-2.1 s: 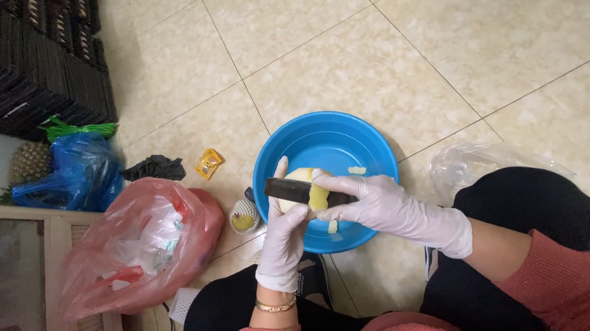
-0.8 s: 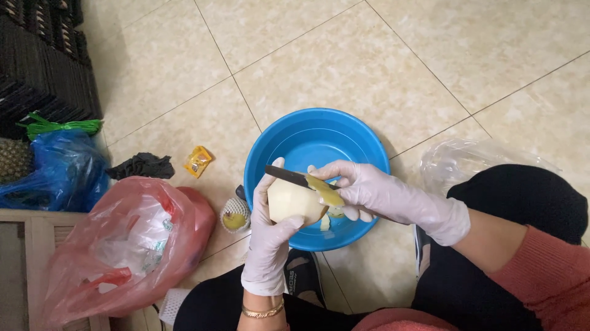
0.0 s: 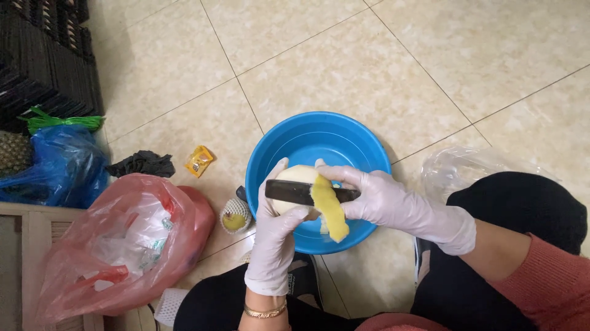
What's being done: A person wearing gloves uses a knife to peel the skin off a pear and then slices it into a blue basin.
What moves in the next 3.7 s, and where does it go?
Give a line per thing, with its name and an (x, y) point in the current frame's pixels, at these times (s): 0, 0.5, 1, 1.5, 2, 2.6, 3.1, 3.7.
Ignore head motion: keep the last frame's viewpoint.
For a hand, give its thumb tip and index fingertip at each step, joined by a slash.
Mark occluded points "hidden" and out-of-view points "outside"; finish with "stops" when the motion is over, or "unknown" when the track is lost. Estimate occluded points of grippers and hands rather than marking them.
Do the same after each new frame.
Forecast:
dark-bladed knife with wooden handle: (310, 193) (312, 178) (314, 173) (312, 193) (309, 181) (308, 179) (330, 157) (315, 190)
left hand: (311, 211)/(283, 162) (310, 216)/(281, 168) (314, 225)/(282, 166) (305, 211)/(284, 163) (314, 220)/(277, 165) (315, 230)/(271, 161) (289, 199)/(259, 165) (312, 215)/(266, 168)
right hand: (334, 217)/(318, 170) (330, 202)/(316, 162) (335, 197)/(320, 169) (338, 215)/(321, 170) (332, 204)/(315, 176) (341, 202)/(321, 173) (342, 176)/(333, 140) (332, 216)/(317, 165)

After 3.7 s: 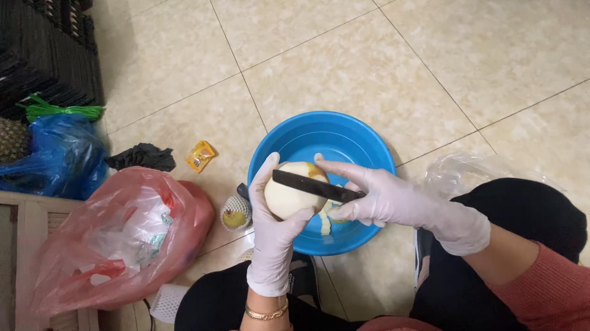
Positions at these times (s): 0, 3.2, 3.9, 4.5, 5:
peeled pear: (295, 189) (312, 187) (260, 205) (290, 173) (305, 163)
dark-bladed knife with wooden handle: (318, 188) (395, 82) (353, 164) (313, 187) (324, 163)
left hand: (315, 213)/(270, 162) (329, 223)/(292, 150) (235, 228)/(248, 176) (264, 187)/(288, 161) (291, 173)/(286, 137)
right hand: (335, 215)/(321, 162) (434, 130)/(440, 155) (348, 160)/(322, 160) (331, 212)/(312, 137) (340, 194)/(327, 138)

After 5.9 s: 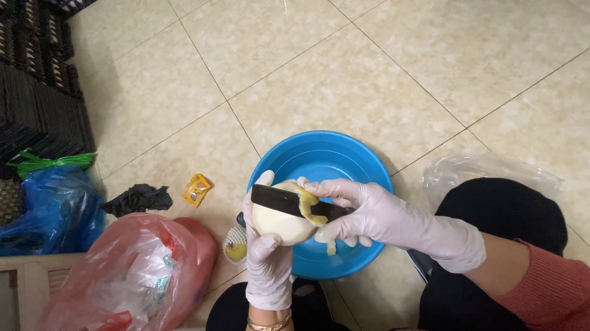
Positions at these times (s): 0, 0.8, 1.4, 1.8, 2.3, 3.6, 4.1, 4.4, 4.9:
peeled pear: (285, 213) (276, 196) (280, 199) (285, 203) (278, 198) (283, 209) (327, 212) (331, 216) (327, 224)
dark-bladed knife with wooden handle: (302, 205) (301, 204) (295, 195) (295, 166) (314, 178) (374, 214) (354, 235) (342, 237) (335, 236)
left hand: (277, 237)/(266, 176) (254, 208)/(272, 179) (268, 213)/(275, 181) (266, 215)/(278, 178) (259, 210)/(276, 184) (241, 228)/(274, 196) (286, 216)/(309, 198) (289, 212)/(311, 203) (295, 224)/(306, 206)
right hand: (327, 239)/(306, 191) (317, 232)/(309, 158) (310, 221)/(297, 175) (314, 185)/(297, 166) (317, 188)/(308, 154) (377, 228)/(370, 220) (368, 252)/(356, 208) (348, 248)/(340, 205) (339, 250)/(332, 207)

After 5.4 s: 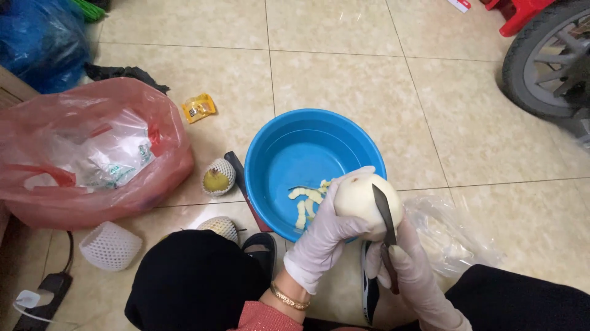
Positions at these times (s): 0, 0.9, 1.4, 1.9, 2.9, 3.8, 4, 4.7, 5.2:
peeled pear: (367, 205) (373, 209) (366, 204) (368, 200) (359, 190) (361, 186) (363, 186) (370, 201) (373, 199)
dark-bladed knife with wooden handle: (388, 225) (394, 232) (373, 221) (366, 211) (444, 229) (358, 207) (358, 206) (361, 218) (363, 210)
left hand: (372, 227)/(367, 172) (386, 249)/(376, 168) (369, 221)/(367, 172) (377, 217)/(361, 172) (353, 192)/(351, 162) (348, 194)/(358, 165) (354, 195)/(359, 163) (386, 241)/(366, 164) (385, 229)/(366, 165)
right hand: (395, 249)/(371, 205) (397, 258)/(373, 221) (377, 244)/(371, 214) (385, 233)/(380, 199) (444, 260)/(447, 211) (369, 241)/(380, 183) (370, 239)/(380, 185) (375, 246)/(382, 197) (374, 238)/(385, 194)

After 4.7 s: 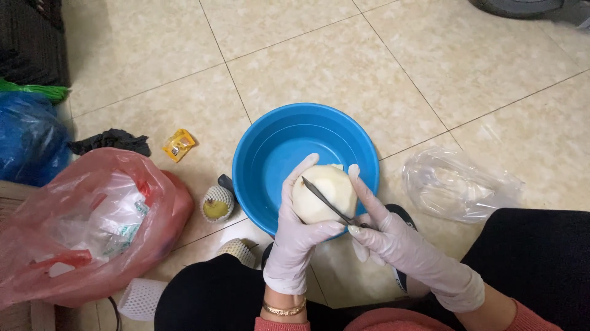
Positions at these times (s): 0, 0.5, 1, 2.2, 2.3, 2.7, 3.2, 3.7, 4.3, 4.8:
peeled pear: (324, 195) (330, 190) (328, 192) (326, 193) (326, 193) (321, 192) (323, 191) (320, 188) (315, 188) (335, 180)
dark-bladed knife with wooden handle: (334, 207) (336, 197) (338, 197) (338, 193) (339, 194) (331, 192) (332, 198) (331, 190) (401, 161) (496, 182)
pear wedge: hidden hidden hidden hidden hidden hidden hidden hidden (370, 144) (483, 164)
left hand: (346, 231)/(312, 158) (346, 217)/(315, 157) (347, 230)/(305, 149) (331, 210)/(317, 156) (337, 215)/(314, 156) (327, 206)/(306, 155) (314, 202)/(315, 156) (307, 197)/(314, 165) (298, 192)/(310, 157) (323, 180)/(333, 153)
right hand: (352, 231)/(349, 177) (353, 221)/(353, 172) (362, 220)/(350, 177) (355, 220)/(350, 172) (355, 220)/(351, 171) (350, 215)/(346, 167) (349, 221)/(346, 171) (346, 213)/(341, 164) (419, 159)/(389, 180) (507, 169)/(482, 184)

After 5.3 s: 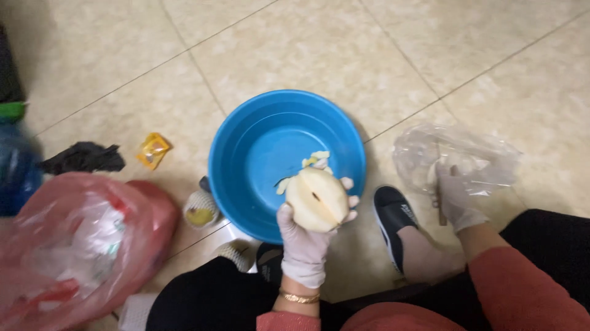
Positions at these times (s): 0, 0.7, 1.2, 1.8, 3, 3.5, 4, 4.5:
peeled pear: (317, 200) (316, 180) (312, 184) (304, 205) (302, 205) (301, 196) (308, 184) (320, 182)
dark-bladed knife with wooden handle: (439, 184) (327, 200) (324, 201) (328, 208) (328, 210) (338, 205) (408, 167) (447, 181)
pear wedge: hidden hidden hidden hidden hidden (307, 184) (380, 144) (461, 167)
left hand: (286, 205)/(321, 165) (291, 182)/(312, 163) (285, 195)/(303, 171) (319, 239)/(287, 163) (307, 233)/(288, 164) (302, 212)/(293, 162) (293, 187)/(294, 166) (299, 185)/(316, 152)
right hand: (441, 160)/(454, 164) (343, 225)/(338, 174) (342, 225)/(337, 174) (345, 236)/(339, 183) (341, 232)/(329, 177) (353, 204)/(315, 199) (425, 150)/(429, 194) (457, 166)/(444, 177)

